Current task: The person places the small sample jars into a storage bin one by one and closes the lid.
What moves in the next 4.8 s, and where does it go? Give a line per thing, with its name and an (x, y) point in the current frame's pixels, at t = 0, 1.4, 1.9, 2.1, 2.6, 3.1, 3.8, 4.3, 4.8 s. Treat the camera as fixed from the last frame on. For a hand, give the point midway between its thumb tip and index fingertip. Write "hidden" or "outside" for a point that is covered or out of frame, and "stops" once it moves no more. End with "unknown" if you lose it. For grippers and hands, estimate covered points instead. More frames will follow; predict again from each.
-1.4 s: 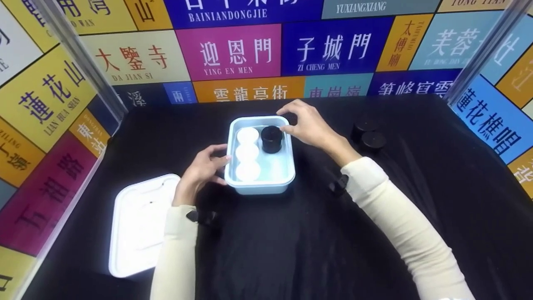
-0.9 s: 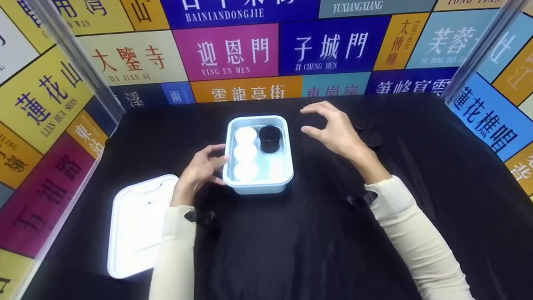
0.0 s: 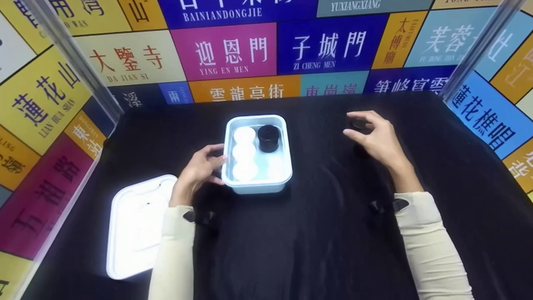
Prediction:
small black jar: hidden (368, 141) (363, 133) (356, 130) (334, 128) (317, 119) (283, 127) (270, 136) (268, 142)
right hand: (351, 119) (370, 134) (363, 125) (357, 123) (336, 119) (320, 110) (286, 119) (271, 132) (271, 138)

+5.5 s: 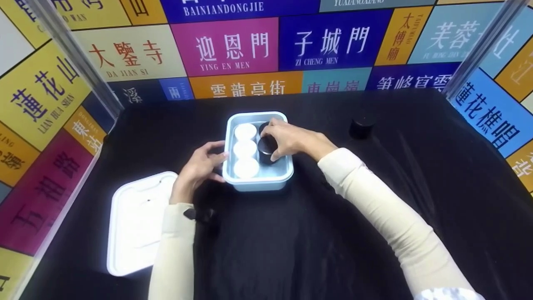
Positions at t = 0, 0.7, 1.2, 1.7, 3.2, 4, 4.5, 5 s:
small black jar: (361, 127) (361, 127) (361, 127) (361, 127) (364, 126) (351, 118) (334, 114) (309, 123)
right hand: (272, 146) (273, 144) (290, 130) (321, 116) (371, 117) (358, 106) (340, 101) (314, 111)

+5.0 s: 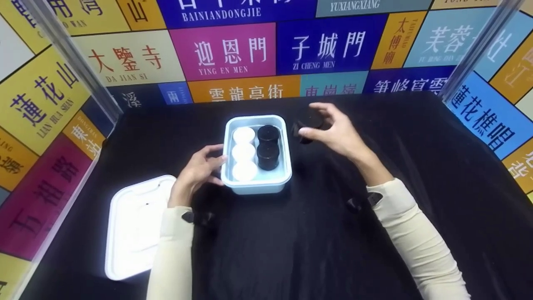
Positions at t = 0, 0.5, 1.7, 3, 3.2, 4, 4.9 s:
small black jar: (306, 127) (282, 145) (269, 161) (269, 167) stops
white plastic bin lid: (142, 225) (142, 225) (142, 225) (142, 225) (142, 225) (146, 225) (151, 208)
left hand: (232, 148) (232, 149) (232, 149) (230, 151) (210, 152) (120, 188) (120, 188)
right hand: (311, 114) (286, 137) (272, 157) (269, 164) (254, 157) (196, 194) (190, 191)

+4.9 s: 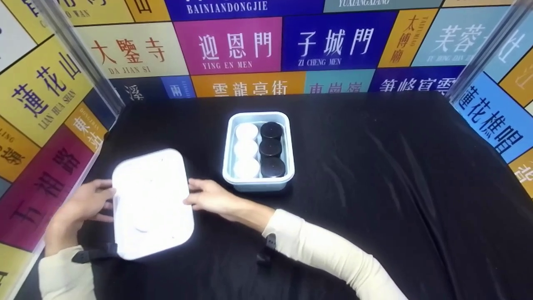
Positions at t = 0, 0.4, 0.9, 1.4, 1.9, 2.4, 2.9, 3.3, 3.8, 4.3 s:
white plastic bin lid: (152, 203) (157, 167) (200, 115) (231, 108) (239, 112) (254, 128) (258, 141) (258, 146) stops
left hand: (121, 182) (117, 148) (150, 109) (190, 107) (206, 113) (223, 125) (230, 134) (231, 141) unknown
right hand: (191, 187) (202, 155) (244, 105) (278, 97) (291, 99) (298, 113) (298, 127) (296, 135) stops

